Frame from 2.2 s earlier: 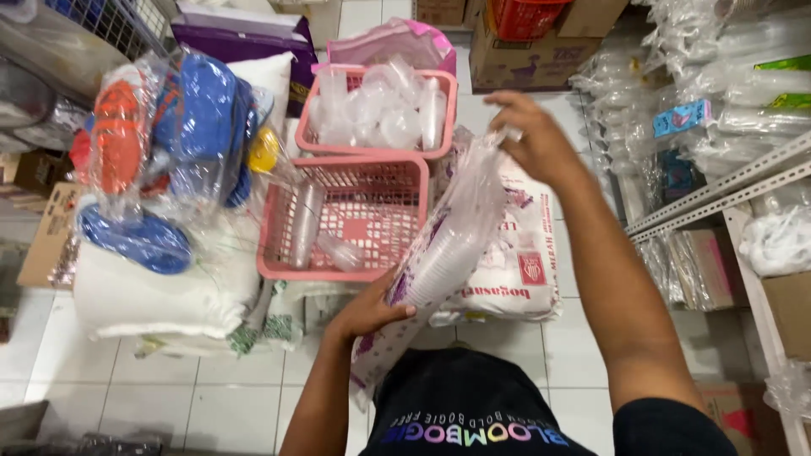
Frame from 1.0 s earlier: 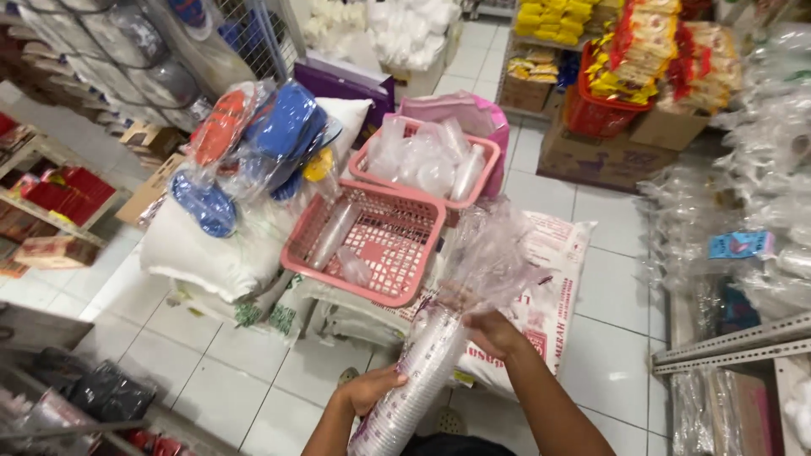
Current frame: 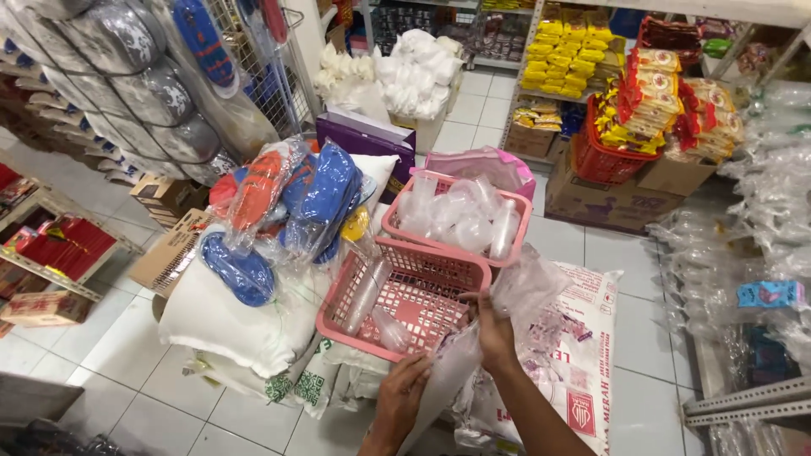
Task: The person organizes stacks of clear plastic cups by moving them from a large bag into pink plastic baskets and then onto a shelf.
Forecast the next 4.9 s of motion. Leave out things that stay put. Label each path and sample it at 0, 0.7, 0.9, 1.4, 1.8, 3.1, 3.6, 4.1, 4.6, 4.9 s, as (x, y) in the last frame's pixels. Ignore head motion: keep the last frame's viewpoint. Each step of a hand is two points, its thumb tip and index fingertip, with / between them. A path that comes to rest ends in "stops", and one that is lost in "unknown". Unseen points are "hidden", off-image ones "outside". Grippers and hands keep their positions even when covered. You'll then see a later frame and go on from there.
sleeve of plastic cups with purple print: (450, 370) (484, 400) (507, 413) (536, 454) (534, 434) (483, 327) (455, 315) (436, 331) (449, 323) (499, 331)
left hand: (426, 371)/(428, 357) (464, 372)/(464, 387) (475, 394)/(475, 411) (507, 446)/(497, 419) outside (398, 337)/(398, 316) (368, 316)/(367, 304) (332, 297)/(323, 302) (364, 257)/(356, 269) (441, 241)/(434, 239)
right hand: (486, 291)/(460, 300) (545, 320)/(510, 327) (561, 345)/(524, 352) (573, 375)/(539, 390) (658, 348)/(616, 355) (617, 316)/(603, 319) (596, 301)/(578, 304) (545, 330)/(538, 323) (535, 371)/(535, 360) (568, 415)/(563, 402)

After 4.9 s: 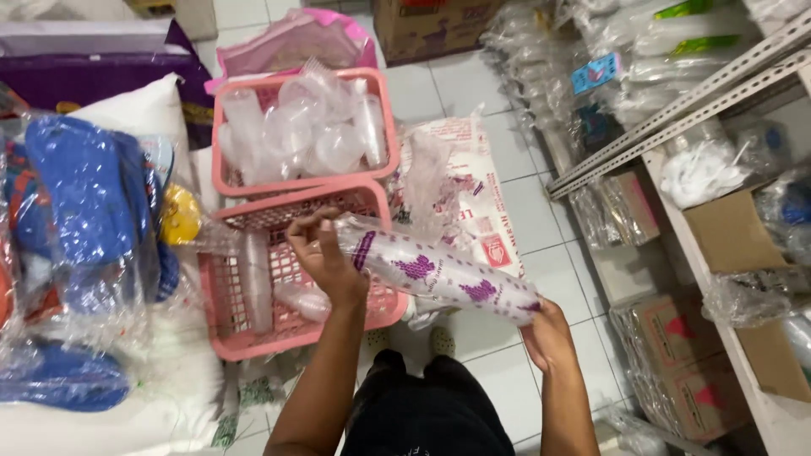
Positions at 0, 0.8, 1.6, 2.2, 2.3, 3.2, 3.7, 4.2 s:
sleeve of plastic cups with purple print: (437, 274) (599, 295) (653, 161) (716, 77) (713, 62) outside outside outside
left hand: (325, 221)/(313, 219) (603, 280)/(541, 246) (676, 205)/(633, 174) (739, 132)/(696, 93) (732, 121)/(688, 88) outside outside outside
right hand: (520, 301)/(510, 290) (652, 335)/(632, 320) (662, 248)/(657, 243) (711, 159)/(696, 136) (715, 143)/(697, 118) outside outside outside

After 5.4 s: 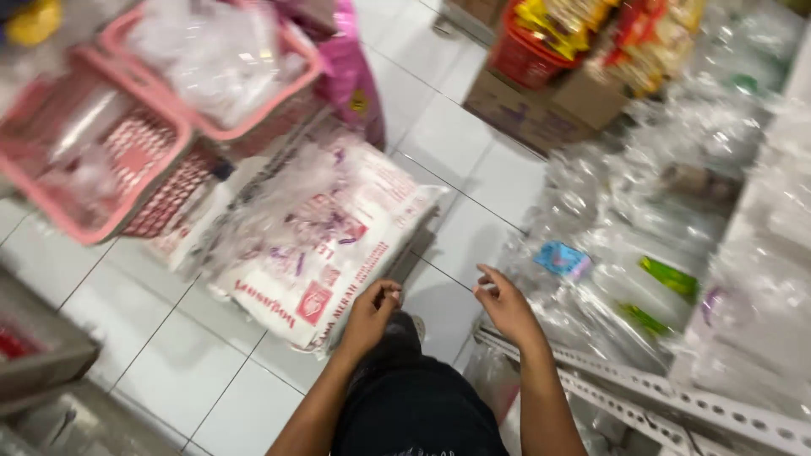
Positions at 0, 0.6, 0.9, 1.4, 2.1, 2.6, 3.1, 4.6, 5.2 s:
short stack of clear plastic cups: (91, 177) (91, 177) (91, 177) (91, 177) (91, 177) (114, 130) (130, 145) (85, 122) (42, 114)
left hand: (394, 297)/(397, 295) (229, 332)/(233, 322) (124, 363)/(129, 349) (48, 360)/(56, 349) outside outside/(0, 139) outside/(11, 139) (28, 115)/(43, 94) (19, 117)/(36, 94)
right hand: (475, 290)/(478, 268) (324, 296)/(332, 275) (231, 311)/(241, 297) (181, 270)/(185, 267) (92, 153)/(80, 130) (125, 134)/(131, 133) (131, 150)/(141, 137) (83, 144)/(113, 141) (61, 122)/(72, 105)

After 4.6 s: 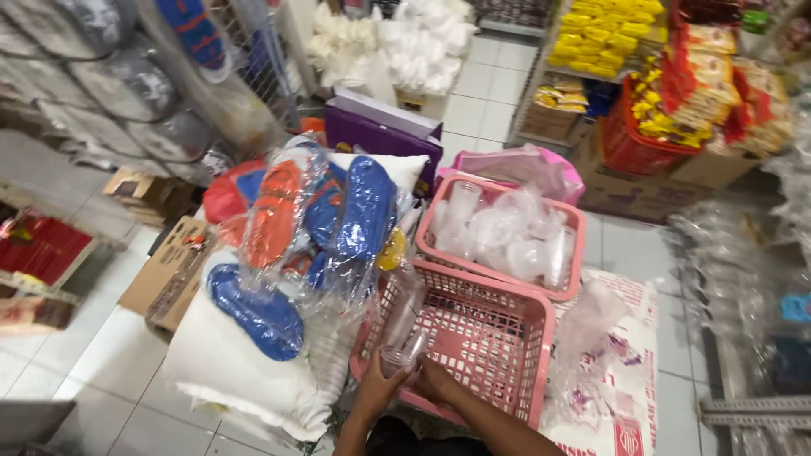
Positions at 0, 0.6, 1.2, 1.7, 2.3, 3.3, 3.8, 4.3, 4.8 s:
short stack of clear plastic cups: (403, 355) (400, 364) (399, 362) (421, 363) (382, 371) (400, 380) (374, 366) (380, 378) (425, 380)
left hand: (408, 370)/(386, 344) (412, 377)/(386, 346) (413, 374)/(394, 346) (434, 374)/(417, 338) (378, 397)/(386, 352) (392, 408)/(405, 358) (386, 378)/(367, 346) (396, 388)/(370, 361) (437, 402)/(416, 355)
right hand: (404, 379)/(414, 364) (408, 364)/(406, 344) (464, 339)/(467, 354) (480, 362)/(471, 348) (475, 368)/(475, 352) (414, 383)/(408, 370) (424, 372)/(424, 354) (435, 361)/(428, 350) (498, 341)/(490, 329)

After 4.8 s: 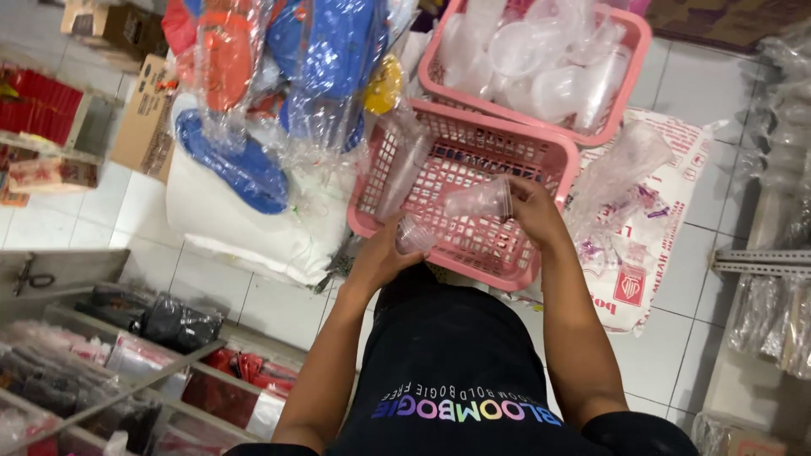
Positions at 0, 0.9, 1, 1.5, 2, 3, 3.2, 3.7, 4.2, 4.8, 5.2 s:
short stack of clear plastic cups: (414, 236) (431, 215) (403, 213) (345, 236) (374, 235) (360, 231) (354, 226) (374, 212) (424, 217) (393, 274) (374, 270)
long stack of clear plastic cups: (402, 175) (402, 175) (402, 175) (402, 175) (402, 175) (389, 172) (396, 169) (435, 207) (418, 214) (390, 226) (390, 226)
left hand: (424, 257)/(404, 211) (429, 236)/(413, 194) (402, 229)/(377, 195) (347, 256)/(330, 224) (359, 260)/(360, 215) (366, 245)/(341, 220) (361, 241)/(335, 222) (378, 235)/(343, 181) (413, 242)/(410, 195) (366, 290)/(389, 250) (351, 295)/(370, 251)
right hand: (499, 194)/(492, 181) (465, 200)/(463, 204) (462, 202)/(460, 200) (411, 221)/(424, 210) (426, 230)/(427, 237) (402, 146)/(410, 132) (405, 140)/(415, 135) (459, 208)/(462, 202) (527, 243)/(552, 218) (427, 320)/(460, 269) (392, 290)/(408, 255)

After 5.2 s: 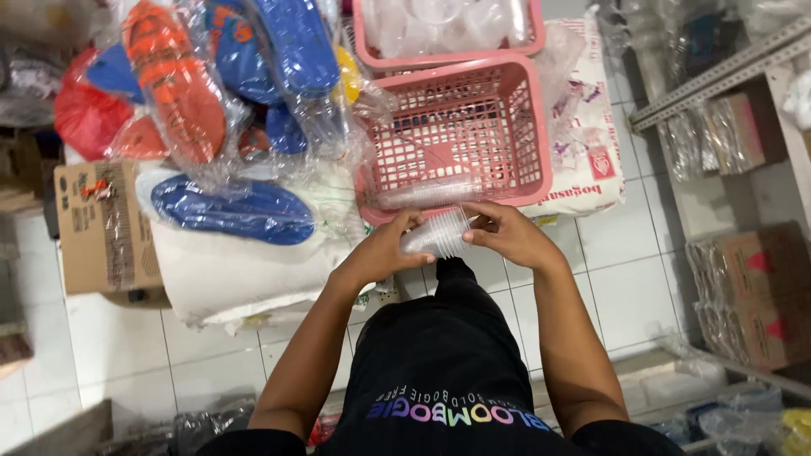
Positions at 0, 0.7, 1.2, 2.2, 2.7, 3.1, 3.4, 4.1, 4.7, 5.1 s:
short stack of clear plastic cups: (437, 233) (395, 215) (454, 177) (451, 189) (436, 204) (453, 193) (458, 179) (444, 206) (441, 231) (456, 216)
long stack of clear plastic cups: (424, 194) (441, 195) (491, 143) (442, 174) (449, 169) (480, 164) (484, 157) (470, 167) (491, 173) (513, 174)
left hand: (433, 263)/(423, 220) (403, 234)/(370, 215) (464, 202)/(427, 177) (454, 216)/(431, 202) (444, 229)/(420, 219) (455, 217)/(432, 203) (456, 202)/(432, 188) (444, 226)/(419, 211) (435, 258)/(414, 236) (439, 240)/(428, 215)
right hand: (465, 241)/(458, 207) (483, 179)/(472, 173) (527, 124)/(509, 113) (483, 160)/(461, 145) (476, 151)/(459, 147) (502, 142)/(482, 135) (497, 143)/(486, 139) (493, 152)/(481, 143) (531, 146)/(519, 127) (530, 165)/(516, 145)

